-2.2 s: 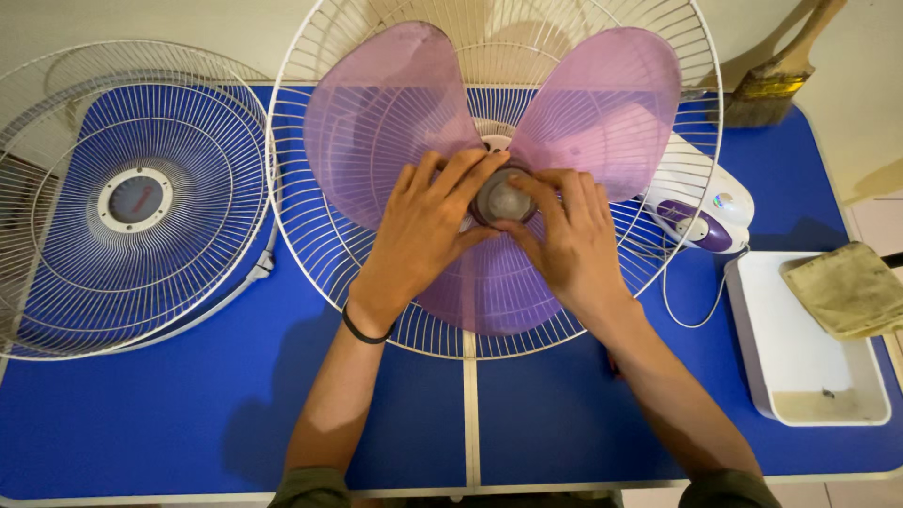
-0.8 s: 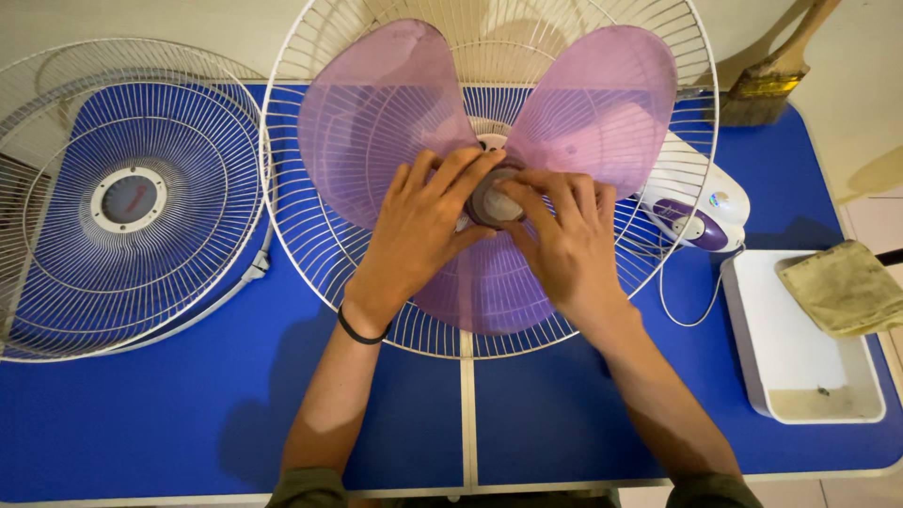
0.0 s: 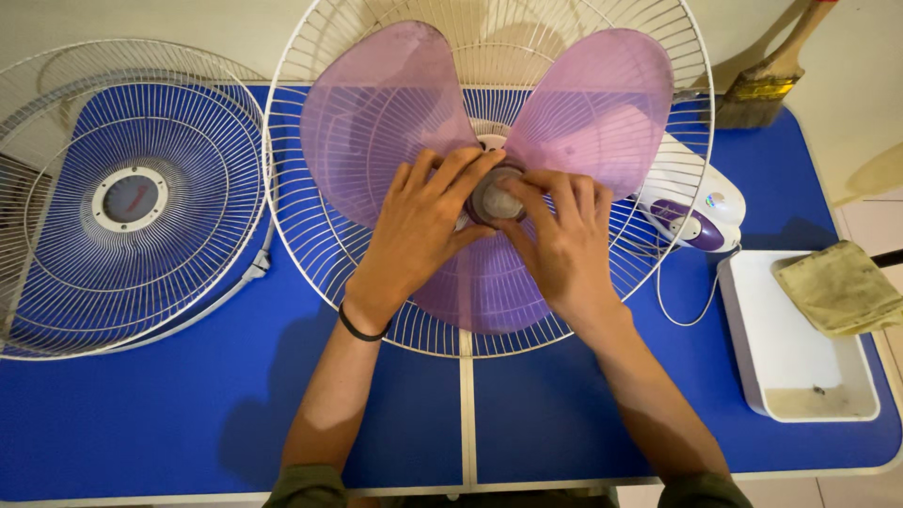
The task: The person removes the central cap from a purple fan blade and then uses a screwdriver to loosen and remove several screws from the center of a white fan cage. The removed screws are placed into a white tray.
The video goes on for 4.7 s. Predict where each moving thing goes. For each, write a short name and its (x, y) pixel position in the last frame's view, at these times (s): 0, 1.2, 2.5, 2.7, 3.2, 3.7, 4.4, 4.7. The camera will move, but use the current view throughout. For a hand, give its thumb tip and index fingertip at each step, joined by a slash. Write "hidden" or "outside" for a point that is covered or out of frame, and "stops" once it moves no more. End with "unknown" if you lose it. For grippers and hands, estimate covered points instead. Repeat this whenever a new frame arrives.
translucent white fan cap: (499, 198) (501, 198) (499, 199) (501, 199) (521, 221) (523, 221) (349, 252) (225, 283)
left hand: (489, 236)/(501, 152) (487, 241)/(499, 153) (487, 237)/(499, 151) (488, 239)/(500, 152) (486, 240)/(500, 154) (485, 236)/(510, 167) (337, 277)/(331, 224) (207, 307)/(197, 259)
right hand: (502, 225)/(506, 179) (519, 235)/(540, 197) (506, 254)/(522, 187) (503, 252)/(531, 176) (506, 255)/(528, 186) (504, 246)/(531, 183) (348, 286)/(345, 229) (227, 318)/(208, 264)

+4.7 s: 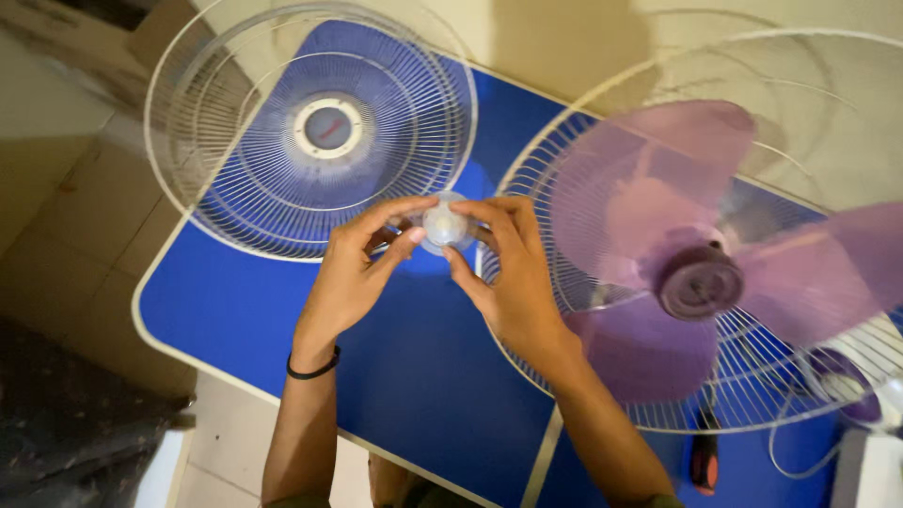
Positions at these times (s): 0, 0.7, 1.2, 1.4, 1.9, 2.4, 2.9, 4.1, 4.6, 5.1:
translucent white fan cap: (444, 224) (375, 231) (372, 226) (367, 220) (355, 206) stops
purple fan blade: (700, 285) (700, 285) (700, 285) (700, 285) (700, 285) (700, 285) (694, 238) (724, 236) stops
left hand: (426, 239)/(433, 197) (359, 248)/(347, 221) (362, 238)/(355, 210) (363, 236)/(362, 199) (448, 247)/(446, 218) (601, 288)/(604, 277) (650, 276)/(698, 197) (678, 277)/(720, 192) (679, 279)/(722, 194) (680, 287)/(725, 200)
right hand: (442, 254)/(452, 205) (377, 239)/(369, 219) (371, 233)/(367, 209) (372, 239)/(376, 207) (457, 254)/(463, 224) (634, 297)/(639, 282) (696, 294)/(736, 216) (677, 284)/(745, 205) (678, 287)/(743, 210) (684, 294)/(751, 216)

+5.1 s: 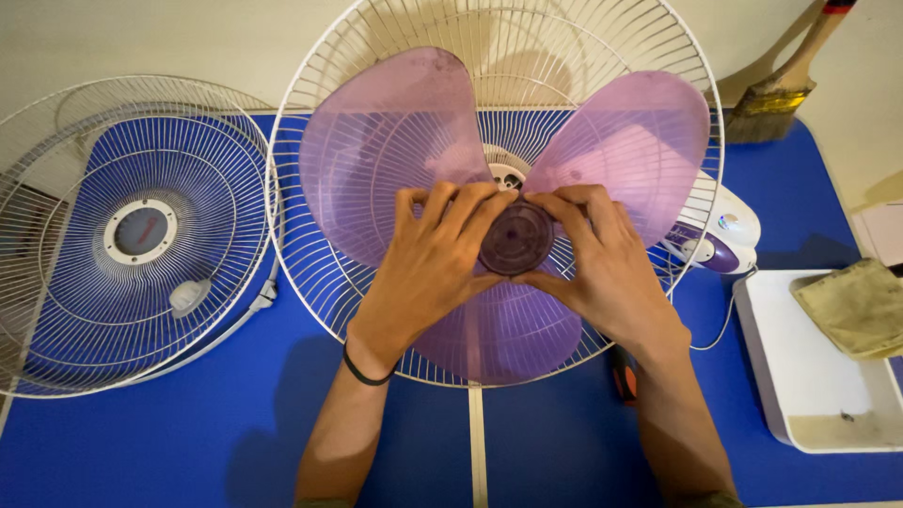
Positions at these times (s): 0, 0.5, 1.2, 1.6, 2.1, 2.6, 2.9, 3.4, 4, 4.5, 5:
purple fan blade: (515, 236) (509, 240) (288, 217) (159, 249) (135, 253) (147, 231) (152, 228) (165, 236) (140, 246) stops
left hand: (514, 280)/(510, 194) (508, 283)/(500, 192) (269, 285)/(215, 221) (128, 325)/(58, 297) (98, 324)/(28, 290) (101, 285)/(44, 251) (108, 274)/(58, 244) (116, 278)/(96, 254) (115, 306)/(89, 260) (232, 309)/(216, 281) (409, 327)/(412, 296)
right hand: (522, 283)/(539, 199) (516, 286)/(526, 199) (297, 276)/(267, 215) (147, 314)/(117, 278) (113, 307)/(73, 282) (111, 278)/(81, 253) (102, 271)/(89, 244) (135, 263)/(112, 238) (131, 275)/(90, 247) (240, 304)/(227, 276) (414, 316)/(411, 290)

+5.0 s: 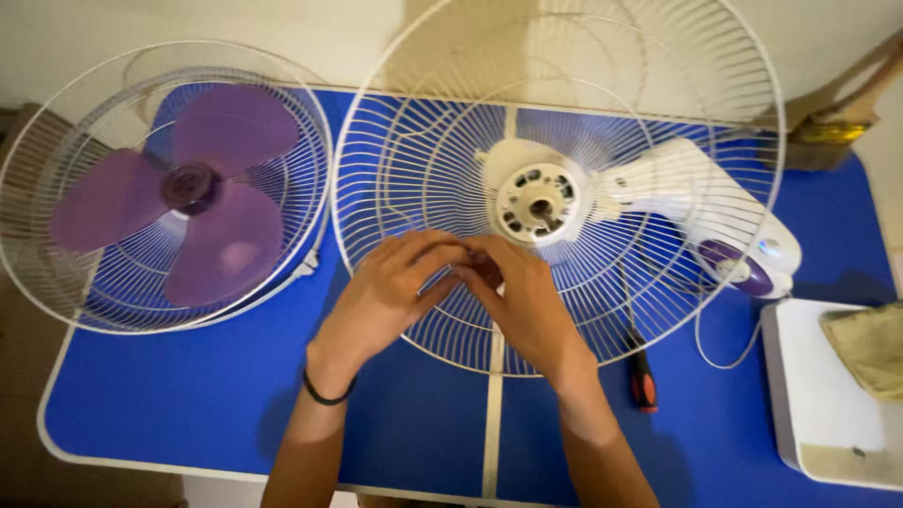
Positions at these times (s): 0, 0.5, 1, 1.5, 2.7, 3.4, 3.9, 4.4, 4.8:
black and red screwdriver: (639, 367) (639, 367) (639, 367) (639, 367) (697, 380) (821, 426) outside (707, 345) (671, 286)
left hand: (455, 284)/(461, 253) (534, 337)/(539, 319) (555, 315)/(568, 287) (537, 232)/(524, 195) (705, 363)/(731, 341) (782, 382)/(842, 375) (709, 308)/(750, 298) (569, 261)/(570, 248) (527, 229)/(524, 217)
right hand: (461, 275)/(459, 248) (539, 338)/(543, 310) (567, 303)/(575, 276) (676, 348)/(695, 367) (703, 387)/(719, 373) (830, 432)/(850, 413) outside (718, 368)/(724, 339) (700, 309)/(714, 277)

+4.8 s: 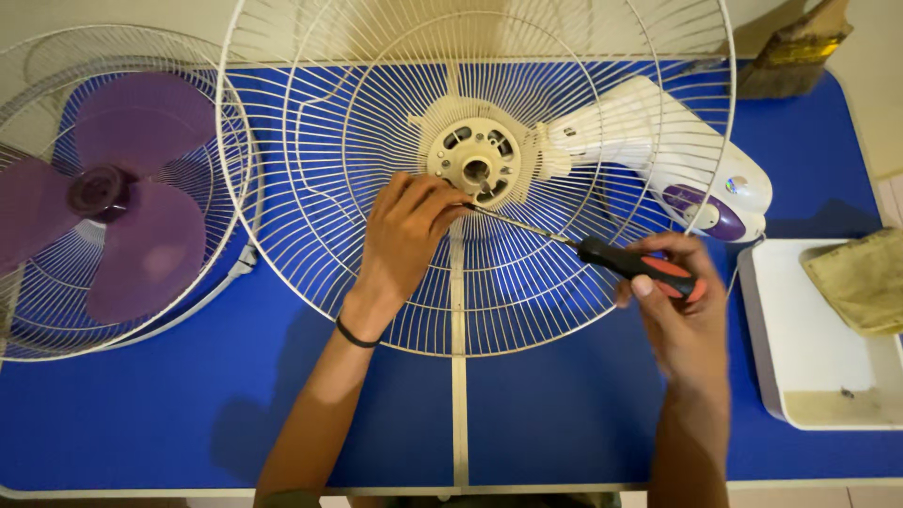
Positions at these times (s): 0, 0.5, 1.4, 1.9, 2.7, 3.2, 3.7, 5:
black and red screwdriver: (614, 258) (592, 280) (538, 279) (517, 279) (520, 288) (513, 296) (504, 295) (508, 281)
left hand: (464, 213)/(460, 201) (467, 209)/(459, 191) (489, 231)/(480, 219) (499, 224)/(517, 240) (501, 279)/(530, 244) (497, 283)/(529, 252) (498, 283)/(517, 256) (490, 229)/(513, 242)
right hand: (636, 279)/(648, 246) (604, 303)/(630, 282) (533, 307)/(574, 289) (505, 304)/(533, 274) (537, 325)/(549, 294) (511, 347)/(548, 318) (510, 356)/(520, 320) (510, 333)/(543, 321)

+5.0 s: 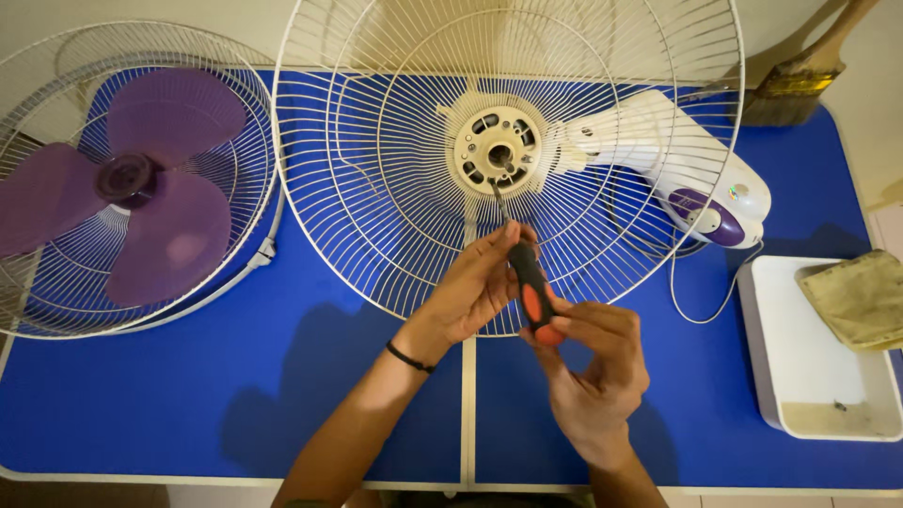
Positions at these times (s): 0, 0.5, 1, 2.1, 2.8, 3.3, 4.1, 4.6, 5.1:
black and red screwdriver: (529, 277) (543, 279) (538, 278) (547, 278) (550, 287) (543, 284) (544, 288) (552, 292) (556, 295)
left hand: (507, 229)/(528, 242) (517, 236)/(534, 240) (514, 238)/(532, 244) (520, 236)/(538, 248) (524, 243)/(537, 253) (524, 244)/(538, 254) (525, 243)/(538, 248) (525, 247)/(547, 234) (527, 251)/(550, 236)
right hand: (525, 329)/(560, 317) (535, 336)/(579, 317) (544, 343)/(564, 327) (535, 344)/(601, 320) (549, 353)/(614, 335) (538, 353)/(581, 345) (546, 349)/(580, 342) (541, 341)/(594, 335) (549, 348)/(600, 343)

